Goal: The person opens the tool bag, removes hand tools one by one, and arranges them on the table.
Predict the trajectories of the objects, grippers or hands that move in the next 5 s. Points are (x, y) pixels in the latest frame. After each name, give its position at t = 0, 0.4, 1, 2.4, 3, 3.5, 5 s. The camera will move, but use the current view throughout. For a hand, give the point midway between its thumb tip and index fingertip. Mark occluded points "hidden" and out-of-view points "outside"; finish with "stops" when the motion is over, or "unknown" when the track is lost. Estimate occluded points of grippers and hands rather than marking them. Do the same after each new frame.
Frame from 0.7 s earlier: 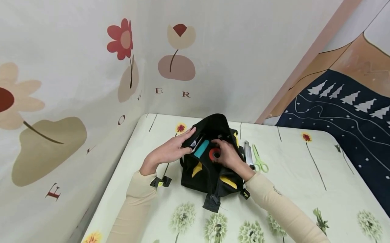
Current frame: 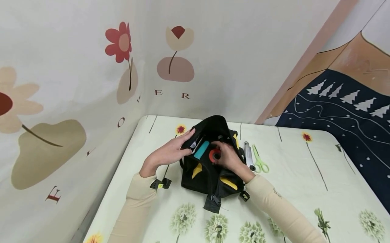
red tape roll: (215, 156) (213, 154) (212, 151) (247, 144) (266, 147) (271, 151) (269, 155)
right hand: (207, 153) (205, 151) (203, 150) (241, 143) (259, 146) (265, 149) (263, 152)

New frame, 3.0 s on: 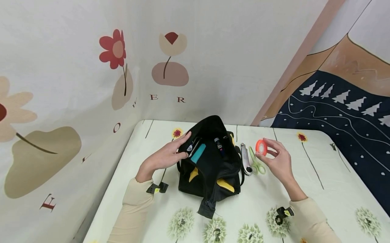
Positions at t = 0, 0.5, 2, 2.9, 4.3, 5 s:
red tape roll: (261, 148) (267, 152) (265, 156) hidden (265, 157) (265, 157)
right hand: (255, 147) (261, 150) (259, 153) (250, 137) (198, 142) (202, 144)

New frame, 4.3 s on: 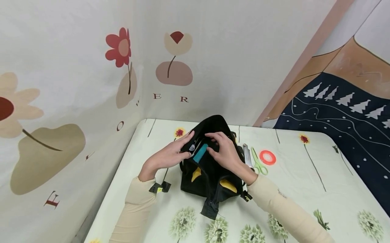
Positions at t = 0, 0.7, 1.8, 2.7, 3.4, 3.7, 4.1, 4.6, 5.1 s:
blue glue stick with white end: (222, 147) (222, 147) (222, 147) (214, 149) (210, 147) (209, 147) (211, 148) (222, 146) (259, 145)
right hand: (201, 142) (205, 144) (209, 146) (209, 149) (204, 146) (203, 147) (204, 145) (217, 141) (256, 140)

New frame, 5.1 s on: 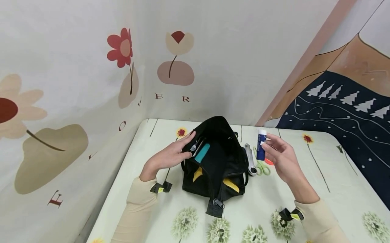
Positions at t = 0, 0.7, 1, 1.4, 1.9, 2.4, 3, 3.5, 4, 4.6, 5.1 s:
blue glue stick with white end: (261, 145) (279, 148) (286, 149) (289, 153) (285, 158) (285, 159) (284, 160) (283, 160) hidden hidden (283, 159)
right hand: (258, 139) (276, 142) (283, 144) (287, 149) (282, 154) (281, 156) (279, 156) (281, 154) (273, 146) (257, 141) (237, 142)

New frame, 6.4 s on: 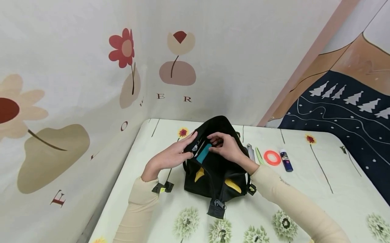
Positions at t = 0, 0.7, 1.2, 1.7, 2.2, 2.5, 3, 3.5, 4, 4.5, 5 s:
teal utility knife: (204, 153) (204, 153) (204, 153) (204, 154) (204, 156) (204, 158) (205, 158) (205, 156) (204, 155) (205, 157) (211, 158)
right hand: (203, 143) (204, 144) (203, 146) (202, 148) (201, 150) (201, 151) (201, 151) (200, 152) (199, 151) (200, 149) (204, 145)

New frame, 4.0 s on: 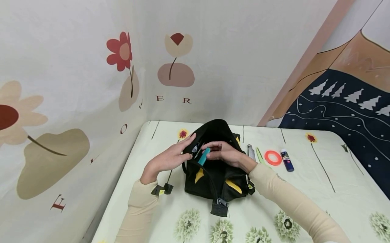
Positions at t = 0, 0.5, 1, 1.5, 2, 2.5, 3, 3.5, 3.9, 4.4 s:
teal utility knife: (204, 157) (205, 158) (210, 160) (216, 155) (218, 157) (219, 155) (224, 145) (241, 136) (259, 141) (281, 147)
right hand: (199, 152) (200, 151) (203, 147) (209, 139) (210, 142) (214, 141) (224, 130) (243, 119) (258, 118) (281, 126)

